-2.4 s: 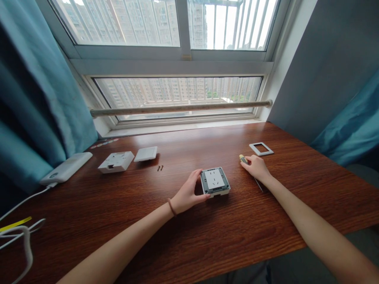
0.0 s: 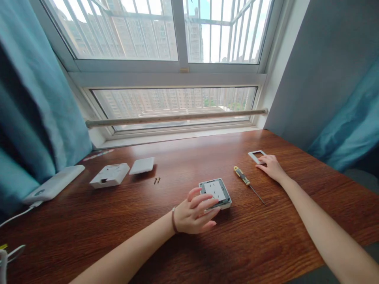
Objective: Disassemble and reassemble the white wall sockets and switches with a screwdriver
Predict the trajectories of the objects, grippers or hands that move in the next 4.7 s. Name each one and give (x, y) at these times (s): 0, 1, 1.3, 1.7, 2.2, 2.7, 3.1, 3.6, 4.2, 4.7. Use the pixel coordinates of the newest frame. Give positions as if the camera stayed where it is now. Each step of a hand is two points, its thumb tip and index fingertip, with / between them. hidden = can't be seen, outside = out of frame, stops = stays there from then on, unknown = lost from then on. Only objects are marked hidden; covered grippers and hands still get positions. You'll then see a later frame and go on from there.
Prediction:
white square socket cover frame: (258, 157) (214, 172) (213, 180) (214, 187) (215, 186) (215, 192) stops
left hand: (213, 223)/(218, 211) (200, 180)/(203, 180) (205, 186)/(205, 190) (204, 185)/(203, 191) (206, 187)/(202, 178) (211, 211)/(204, 182) (213, 212)/(204, 184) (212, 214)/(206, 185) (213, 213)/(208, 184) (214, 213)/(207, 181)
right hand: (258, 166)/(258, 162) (215, 195)/(209, 189) (217, 207)/(209, 200) (228, 197)/(219, 170) (226, 196)/(220, 169) (229, 205)/(218, 172) (231, 209)/(218, 173) (231, 210)/(218, 175) (231, 208)/(217, 178) (231, 210)/(217, 180)

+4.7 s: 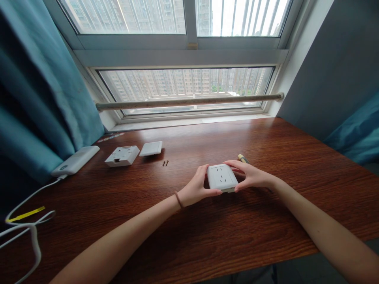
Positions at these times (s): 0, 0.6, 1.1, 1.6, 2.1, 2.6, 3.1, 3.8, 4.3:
white wall socket with back box: (222, 179) (222, 179) (222, 179) (222, 180) (222, 179) (222, 180) (222, 179) (266, 140) (280, 139)
white square socket cover frame: (222, 177) (222, 178) (222, 178) (222, 178) (222, 177) (222, 178) (222, 177) (267, 137) (281, 136)
right hand: (237, 192)/(223, 164) (236, 192)/(223, 164) (236, 193)/(224, 164) (234, 194)/(222, 164) (233, 193)/(222, 165) (235, 196)/(222, 164) (235, 195)/(227, 156) (277, 148)/(274, 130) (290, 144)/(287, 132)

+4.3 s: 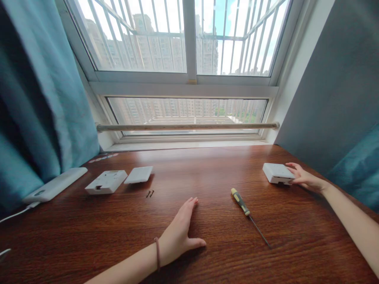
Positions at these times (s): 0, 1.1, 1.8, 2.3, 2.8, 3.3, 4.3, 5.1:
wall switch with gray base: (139, 176) (139, 176) (139, 176) (141, 176) (142, 176) (143, 175) (144, 175) (201, 207)
white square switch cover frame: (139, 174) (139, 174) (139, 174) (141, 175) (142, 175) (143, 174) (144, 175) (201, 207)
left hand: (202, 244)/(198, 199) (207, 249)/(201, 202) (153, 178)/(143, 167) (149, 181)/(135, 172) unknown
right hand: (290, 179)/(286, 164) (282, 173)/(282, 176) (208, 218)/(221, 230) (206, 222)/(217, 234) (204, 224)/(215, 236) (204, 224)/(215, 235) (203, 224)/(216, 235) (208, 211)/(202, 204)

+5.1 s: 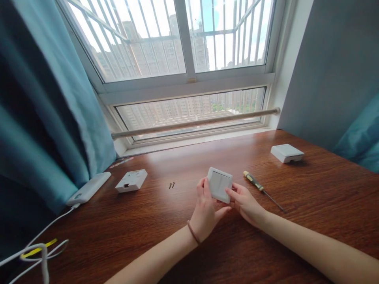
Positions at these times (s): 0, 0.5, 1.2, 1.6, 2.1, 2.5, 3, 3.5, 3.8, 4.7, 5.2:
yellow and gray screwdriver: (260, 188) (260, 188) (260, 188) (259, 183) (257, 177) (259, 180) (257, 184) (257, 184) (257, 183) (253, 180) (264, 207)
wall switch with gray base: (220, 185) (219, 187) (218, 194) (219, 193) (219, 193) stops
white square switch cover frame: (220, 185) (219, 187) (218, 193) (219, 193) (219, 193) (218, 191) stops
white switch rocker cap: (224, 186) (218, 181) (217, 189) (218, 188) (218, 187) (217, 186) stops
white switch rocker cap: (216, 183) (220, 192) (219, 198) (221, 197) (220, 197) (219, 195) stops
left hand: (228, 205)/(210, 178) (217, 196)/(210, 173) (222, 211)/(214, 183) (222, 209)/(214, 184) (222, 207)/(213, 182) (220, 205)/(211, 180) (222, 206)/(212, 180) (222, 204)/(210, 180) (221, 203)/(210, 180) (221, 203)/(210, 177) (223, 206)/(208, 176)
right hand: (226, 187)/(220, 184) (227, 185)/(222, 190) (223, 193)/(222, 198) (235, 180)/(240, 184) (252, 173)/(258, 175) (259, 177)/(260, 181) (255, 179)/(257, 182) (255, 178)/(258, 181) (255, 178)/(256, 180) (254, 178)/(255, 177) (259, 189)/(249, 193)

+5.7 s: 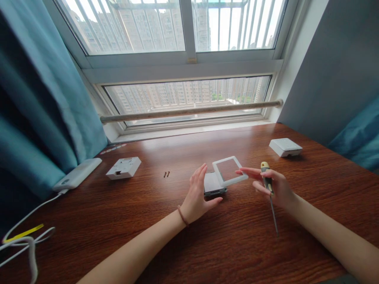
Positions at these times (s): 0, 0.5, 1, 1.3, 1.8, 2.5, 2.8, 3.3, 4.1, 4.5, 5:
yellow and gray screwdriver: (269, 190) (277, 173) (274, 173) (272, 173) (271, 174) (246, 169) (248, 170) (247, 170) (244, 172) stops
white square switch cover frame: (230, 171) (247, 164) (249, 162) (250, 162) (249, 164) (245, 162) stops
left hand: (220, 198)/(208, 167) (215, 198)/(207, 169) (215, 196)/(209, 170) (215, 195)/(209, 172) (216, 195)/(210, 173) (219, 193)/(215, 174) (219, 196)/(215, 173) unknown
right hand: (262, 174)/(245, 171) (269, 161)/(261, 161) (266, 162)/(259, 158) (266, 162)/(259, 156) (266, 162)/(261, 159) (246, 160)/(246, 164) (248, 163)/(248, 166) (248, 163)/(248, 165) (244, 166)/(245, 169) (244, 166)/(247, 170) (246, 175)/(247, 171)

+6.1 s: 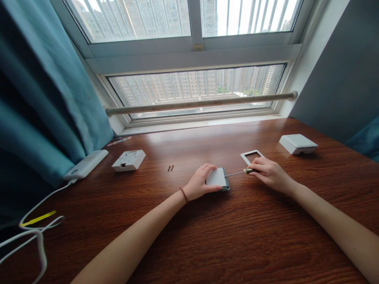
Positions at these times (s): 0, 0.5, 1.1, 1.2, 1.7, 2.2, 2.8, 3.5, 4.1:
yellow and gray screwdriver: (249, 170) (247, 174) (248, 176) (248, 176) (245, 180) (246, 175) (244, 176) (243, 189) (272, 149)
wall switch with gray base: (217, 179) (216, 180) (218, 181) (218, 181) (223, 182) (225, 183) (224, 184) (229, 180) (228, 182)
white switch rocker cap: (217, 172) (217, 172) (218, 172) (218, 173) (215, 173) (215, 173) (215, 174) (231, 189) (261, 153)
white switch rocker cap: (216, 181) (216, 182) (217, 182) (217, 182) (215, 183) (214, 183) (214, 184) (226, 194) (227, 194)
left hand: (222, 188)/(219, 171) (221, 189)/(219, 170) (222, 191)/(219, 171) (222, 191)/(219, 171) (223, 192)/(220, 171) (222, 191)/(220, 172) (223, 194)/(220, 172) (232, 198)/(231, 180) (237, 204)/(229, 176)
right hand: (250, 173)/(246, 172) (249, 176)/(247, 177) (249, 176)/(253, 181) (249, 176)/(253, 181) (246, 180)/(249, 186) (247, 175)/(249, 183) (246, 176)/(246, 184) (235, 197)/(241, 196) (267, 154)/(266, 157)

